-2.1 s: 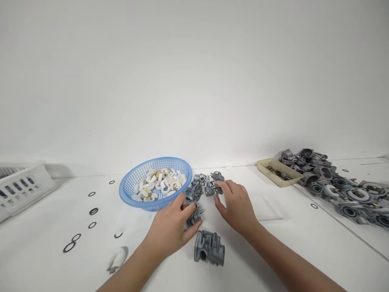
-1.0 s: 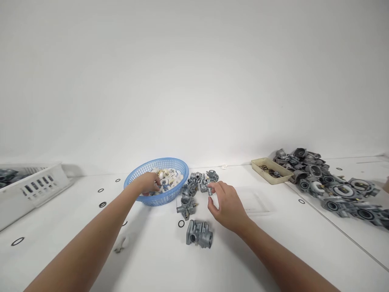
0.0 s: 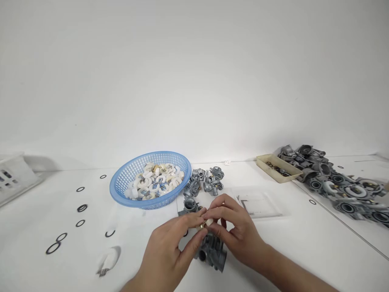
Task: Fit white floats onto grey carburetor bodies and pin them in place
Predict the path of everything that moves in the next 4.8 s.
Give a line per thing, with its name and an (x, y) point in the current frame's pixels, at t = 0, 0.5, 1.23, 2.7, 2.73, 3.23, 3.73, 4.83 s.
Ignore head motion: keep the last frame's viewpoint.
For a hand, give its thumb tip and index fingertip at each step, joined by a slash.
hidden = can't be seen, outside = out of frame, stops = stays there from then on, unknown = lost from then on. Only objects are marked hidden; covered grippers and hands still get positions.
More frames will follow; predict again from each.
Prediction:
grey carburetor body: (212, 251) (209, 249) (198, 238) hidden hidden hidden (197, 238) (206, 242)
white plastic float: (208, 222) (211, 220) (213, 220) (212, 220) (212, 218) (214, 208) (215, 216) (215, 211)
left hand: (201, 229)/(202, 223) (200, 263)/(213, 232) (202, 250)/(204, 235) unknown
right hand: (208, 222)/(203, 219) (212, 219)/(210, 209) (211, 226)/(214, 218) (206, 247)/(202, 214) (206, 246)/(201, 210) (205, 231)/(205, 201) (207, 239)/(208, 211) (209, 223)/(219, 216)

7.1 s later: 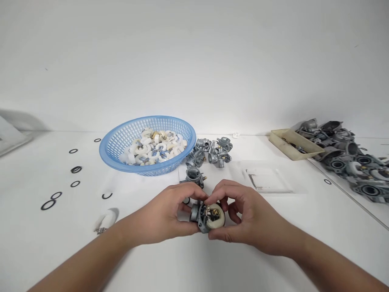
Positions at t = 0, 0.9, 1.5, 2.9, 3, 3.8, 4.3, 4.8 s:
grey carburetor body: (204, 217) (209, 220) (218, 238) (219, 240) (222, 240) (220, 238) (220, 234) (221, 237)
white plastic float: (215, 216) (216, 223) (226, 244) (228, 244) (231, 244) (230, 243) stops
clear plastic tray: (266, 179) (266, 179) hidden (256, 180) (258, 180) (277, 182) (277, 183) (282, 183)
left hand: (201, 231)/(209, 210) (219, 226)/(217, 213) (232, 268)/(229, 238) (225, 244)/(228, 237) (226, 244)/(229, 236) (227, 240)/(228, 237) (220, 241)/(225, 239) (225, 242)/(229, 236)
right hand: (208, 240)/(207, 210) (206, 246)/(222, 211) (232, 180)/(232, 173) (253, 198)/(242, 172) (253, 197)/(242, 173) (252, 187)/(248, 186) (252, 184)/(246, 185) (257, 182)/(250, 186)

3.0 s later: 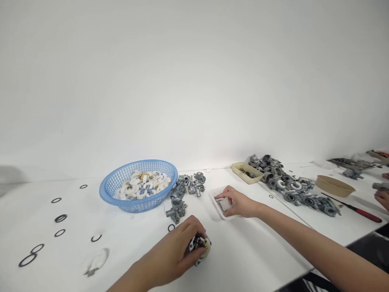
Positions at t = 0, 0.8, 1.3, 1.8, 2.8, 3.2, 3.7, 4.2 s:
grey carburetor body: (199, 247) (198, 245) (198, 246) (198, 245) (192, 241) (192, 241) (196, 244) (196, 244)
white plastic float: (205, 248) (204, 247) (203, 249) (203, 247) (197, 243) (198, 243) (201, 248) (201, 249)
clear plastic tray: (226, 203) (237, 201) (237, 203) (240, 202) (232, 196) stops
small metal pin: hidden hidden hidden hidden hidden (204, 217) (207, 235) (205, 242)
left hand: (202, 248)/(204, 243) (202, 246)/(203, 243) (199, 251)/(202, 248) (201, 248)/(204, 243) (193, 240)/(195, 234) (193, 242)/(194, 231) (196, 251)/(199, 239) (196, 251)/(199, 241)
right hand: (224, 218)/(215, 199) (223, 210)/(219, 209) (222, 208)/(219, 210) (226, 205)/(222, 210) (208, 219)/(204, 221) (208, 216)/(205, 217) (210, 236)/(209, 238) (209, 244)/(208, 244)

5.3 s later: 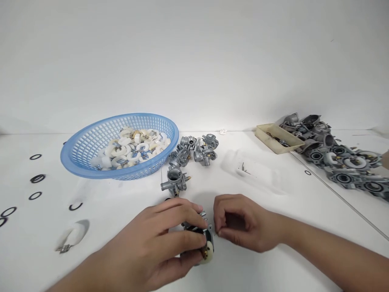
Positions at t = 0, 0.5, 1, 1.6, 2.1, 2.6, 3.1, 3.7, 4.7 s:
grey carburetor body: (201, 240) (199, 243) (196, 245) (196, 237) (197, 230) (194, 231) (193, 231) (197, 236) (200, 234)
white plastic float: (207, 250) (202, 249) (200, 247) (198, 240) (198, 234) (194, 237) (195, 229) (197, 240) (200, 236)
small metal pin: (215, 232) (219, 197) (234, 183) (210, 225) (209, 222) (208, 229) (206, 216) (210, 225) (210, 221)
left hand: (199, 248)/(206, 251) (201, 256)/(206, 242) (201, 248)/(203, 244) (200, 244)/(202, 233) (197, 236)/(203, 222) (190, 244)/(195, 227) (194, 227)/(198, 213) (194, 243)/(204, 223) (196, 235)/(204, 216)
right hand: (218, 236)/(221, 237) (222, 202)/(223, 202) (236, 184)/(235, 185) (214, 236)/(216, 226) (212, 235)/(216, 222) (212, 234)/(215, 232) (209, 225)/(215, 218) (215, 238)/(229, 226) (214, 233)/(218, 213)

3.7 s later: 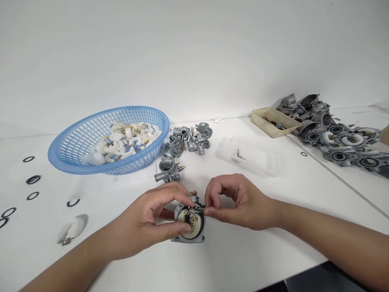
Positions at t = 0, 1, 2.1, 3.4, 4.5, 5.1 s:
grey carburetor body: (189, 221) (192, 219) (188, 219) (181, 235) (175, 246) (175, 237)
white plastic float: (190, 224) (192, 220) (192, 215) (183, 229) (172, 261) (173, 254)
small metal pin: (201, 210) (201, 206) (201, 203) (195, 219) (182, 247) (182, 246)
left hand: (187, 227)/(196, 209) (189, 220)/(196, 202) (185, 223)/(194, 213) (184, 240)/(191, 232) (172, 258)/(171, 254) (172, 248)/(168, 247)
right hand: (206, 221)/(220, 210) (204, 217)/(210, 198) (200, 219)/(203, 204) (197, 245)/(198, 220) (189, 246)/(190, 254) (187, 248)/(194, 251)

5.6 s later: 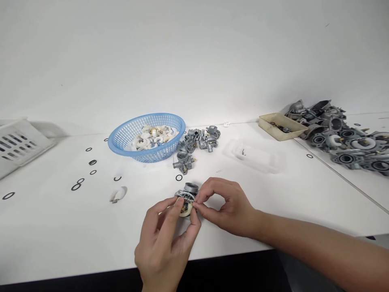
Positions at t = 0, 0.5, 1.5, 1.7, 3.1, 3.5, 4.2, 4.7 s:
grey carburetor body: (187, 199) (187, 198) (187, 197) (188, 196) (189, 195) (190, 194) stops
white plastic float: (185, 208) (185, 207) (185, 207) (186, 206) (188, 205) (190, 203) stops
small metal pin: (192, 203) (191, 202) (192, 199) (192, 199) (194, 197) stops
left hand: (184, 206)/(182, 200) (184, 204)/(184, 198) (184, 202)/(184, 199) (185, 202)/(183, 198) (186, 200)/(187, 196) (188, 199)/(188, 194) (188, 200)/(188, 194) (189, 203)/(188, 193)
right hand: (197, 205)/(200, 207) (196, 204)/(202, 208) (197, 202)/(202, 204) (196, 201)/(203, 204) (197, 199)/(200, 198) stops

